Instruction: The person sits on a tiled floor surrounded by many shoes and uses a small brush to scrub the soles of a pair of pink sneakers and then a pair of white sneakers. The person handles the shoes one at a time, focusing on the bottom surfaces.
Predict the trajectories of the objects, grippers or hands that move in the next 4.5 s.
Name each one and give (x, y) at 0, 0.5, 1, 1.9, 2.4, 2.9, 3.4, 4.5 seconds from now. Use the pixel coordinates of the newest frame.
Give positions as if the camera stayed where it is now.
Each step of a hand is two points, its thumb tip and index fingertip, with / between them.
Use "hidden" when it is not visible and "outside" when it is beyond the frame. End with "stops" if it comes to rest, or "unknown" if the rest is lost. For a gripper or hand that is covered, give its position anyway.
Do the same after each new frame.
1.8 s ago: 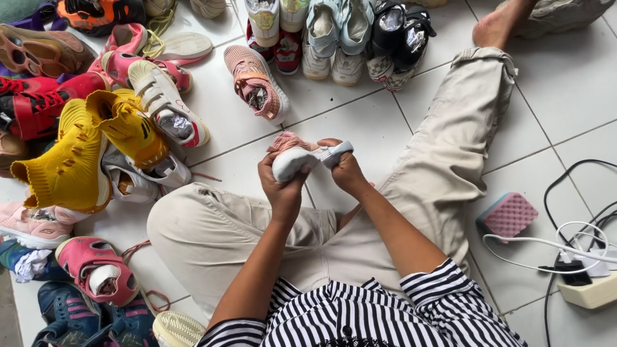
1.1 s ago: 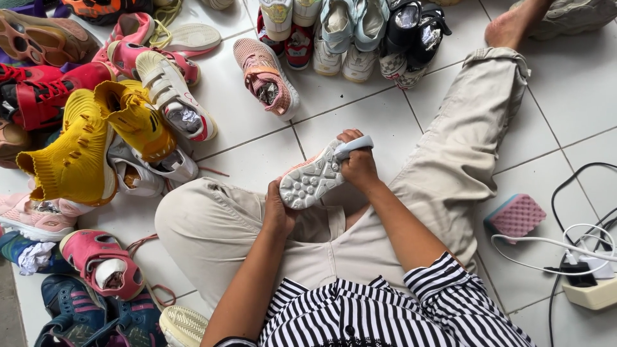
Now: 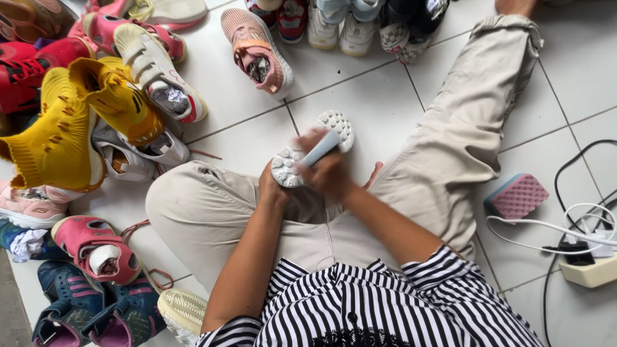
pink knit sneaker: (310, 149) (313, 148) (316, 149) (313, 152) (326, 137) (349, 156) (364, 169) (301, 148)
light blue scrub brush: (319, 149) (300, 171) (293, 180) (358, 120) (318, 192) (368, 215) (425, 234) (296, 163)
left hand: (292, 152)/(295, 156) (287, 159)/(289, 161) (286, 158)/(290, 161) (291, 146)/(296, 152) (291, 149)/(289, 161) (324, 165)/(325, 164) (331, 179)/(324, 183) (279, 142)/(281, 150)
right hand: (290, 162)/(294, 141) (272, 182)/(271, 177) (263, 201)/(261, 184) (337, 119)/(341, 107) (278, 221)/(279, 194) (325, 240)/(330, 228) (367, 262)/(378, 235) (264, 181)/(263, 164)

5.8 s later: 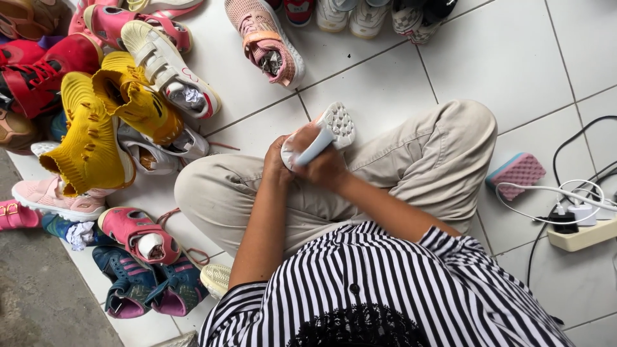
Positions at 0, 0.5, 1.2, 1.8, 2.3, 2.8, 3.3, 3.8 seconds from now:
pink knit sneaker: (318, 137) (319, 139) (313, 139) (320, 126) (309, 118) (322, 122) (322, 122) (322, 129)
light blue scrub brush: (314, 146) (319, 139) (348, 123) (373, 102) (346, 90) (372, 36) outside (367, 109)
left hand: (294, 138)/(296, 140) (296, 140)/(299, 141) (296, 134)/(301, 134) (300, 124)/(305, 124) (267, 102)/(262, 99) (462, 299)/(458, 284) outside/(470, 343) (310, 125)/(299, 109)
right hand: (278, 155)/(291, 149) (294, 144)/(297, 142) (324, 131)/(327, 120) (355, 98)/(360, 96) (321, 106)/(333, 85) (344, 54)/(359, 52) (404, 6)/outside (359, 114)/(364, 89)

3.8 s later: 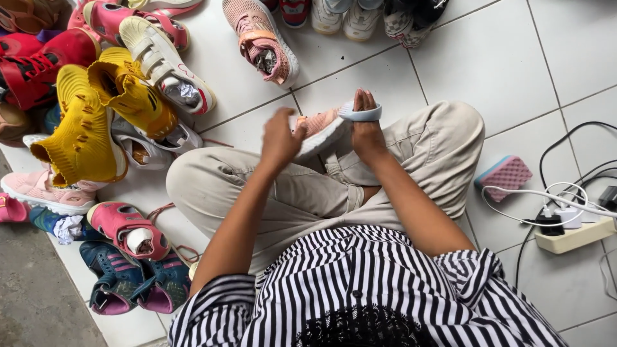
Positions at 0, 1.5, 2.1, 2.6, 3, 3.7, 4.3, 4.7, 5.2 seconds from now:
light blue scrub brush: (361, 113) (360, 108) (347, 118) (343, 114) (367, 99) (300, 140) (323, 128) (305, 138) (297, 142)
left hand: (304, 126)/(293, 111) (287, 138)/(295, 141) (288, 121)/(297, 127) (286, 123)/(291, 128) (291, 127)/(294, 131) (288, 129)/(292, 134) (286, 121)/(291, 127) (284, 123)/(290, 128) (285, 130)/(289, 134)
right hand: (353, 118)/(357, 93) (349, 114)/(345, 113) (338, 124)/(331, 117) (328, 124)/(325, 109) (359, 118)/(355, 107) (276, 147)/(272, 137) (305, 124)/(300, 124) (280, 142)/(280, 133) (271, 147)/(274, 145)

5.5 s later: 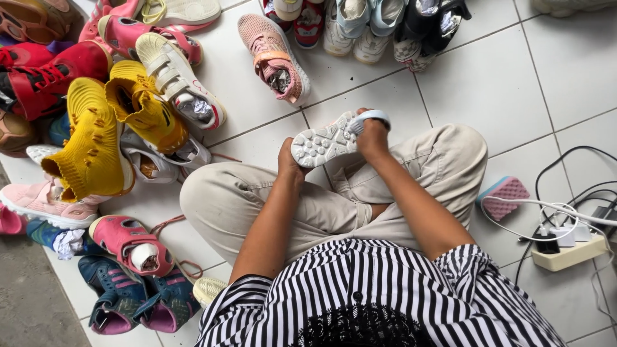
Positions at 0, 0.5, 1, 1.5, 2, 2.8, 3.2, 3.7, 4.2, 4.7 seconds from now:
pink knit sneaker: (326, 142) (331, 139) (325, 139) (325, 138) (322, 139) (328, 137) (296, 118) (264, 111) (264, 114) (262, 118)
pink knit sneaker: (273, 60) (273, 60) (273, 60) (273, 60) (273, 60) (273, 60) (273, 60) (273, 60) (277, 66) (294, 106)
light blue scrub brush: (368, 120) (373, 103) (371, 108) (359, 94) (353, 100) (374, 104) (375, 108) (401, 109) stops
left hand: (299, 139)/(305, 142) (302, 138)/(306, 140) (296, 136)/(303, 139) (296, 136)/(303, 139) (298, 135)/(304, 139) (299, 136)/(304, 139) (287, 141)/(281, 134) (284, 123)/(273, 121) (293, 145)/(289, 139) (299, 151)/(259, 124)
right hand: (364, 130)/(358, 120) (367, 119)/(361, 109) (366, 122)/(362, 116) (356, 108)/(350, 105) (352, 114)/(338, 98) (367, 118)/(369, 110) (368, 116)/(379, 104) (330, 99)/(326, 81) (304, 107)/(305, 104) (318, 146)/(322, 136)

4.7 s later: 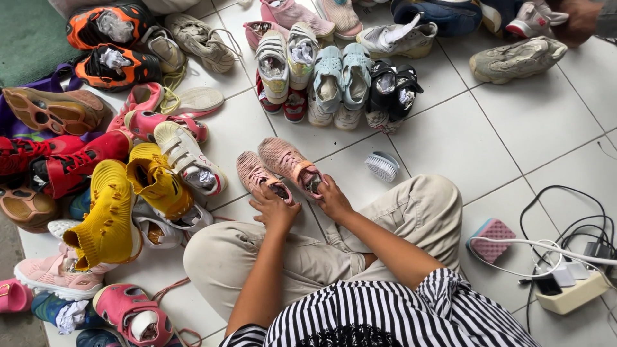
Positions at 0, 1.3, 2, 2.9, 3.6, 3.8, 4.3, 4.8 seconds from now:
pink knit sneaker: (264, 180) (372, 24) (370, 32) (370, 32) (370, 32) (370, 32) (370, 32) hidden
pink knit sneaker: (292, 168) (413, 28) (396, 46) stops
yellow knit high-top shoe: (104, 216) (104, 216) (104, 216) (114, 220) (120, 225) (117, 199) (306, 151) (303, 151)
yellow knit high-top shoe: (158, 180) (158, 180) (158, 180) (154, 185) (181, 190) (198, 178) (341, 156) (336, 160)
left hand: (299, 207)/(262, 186) (371, 55)/(365, 30) (302, 147)/(299, 136) (114, 253)/(70, 263) (88, 249)/(87, 255) (88, 243)/(80, 248) (304, 168)/(297, 172) (306, 187)/(301, 180)
right hand: (316, 202)/(319, 192) (384, 64)/(408, 35) (342, 108)/(354, 90) (182, 208)/(158, 183) (199, 182)/(197, 177) (222, 167)/(223, 161) (327, 174)/(336, 172) (328, 188)/(340, 179)

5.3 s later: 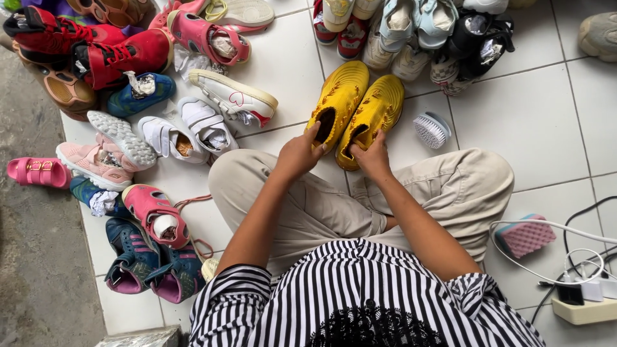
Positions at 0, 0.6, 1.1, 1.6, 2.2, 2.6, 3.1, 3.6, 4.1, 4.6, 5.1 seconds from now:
light blue scrub brush: (432, 130) (432, 130) (414, 128) (413, 133) (412, 134) stops
yellow knit high-top shoe: (337, 104) (323, 101) (323, 101) (325, 96) (322, 99) (324, 98) (320, 102) stops
yellow knit high-top shoe: (372, 118) (359, 116) (359, 116) (359, 116) (359, 116) (359, 116) (355, 116) stops
white velcro sneaker with red heart: (232, 96) (224, 77) (214, 82) stops
left hand: (325, 148)/(318, 124) (270, 108)/(260, 79) (312, 103)/(299, 94) (343, 129)/(348, 119) (331, 127)/(319, 133) (333, 120)/(328, 112) (335, 150)/(336, 143) (330, 147)/(344, 138) (339, 148)/(347, 133) (336, 146)/(341, 146) (300, 125)/(296, 120)
right hand: (354, 147)/(379, 129) (386, 134)/(388, 128) (407, 138)/(407, 127) (390, 147)/(402, 127) (393, 146)/(405, 128) (393, 145)/(404, 129) (393, 145)/(401, 130) (394, 145)/(400, 132) (394, 147)/(400, 134) (391, 157)/(397, 135) (392, 151)/(399, 134)

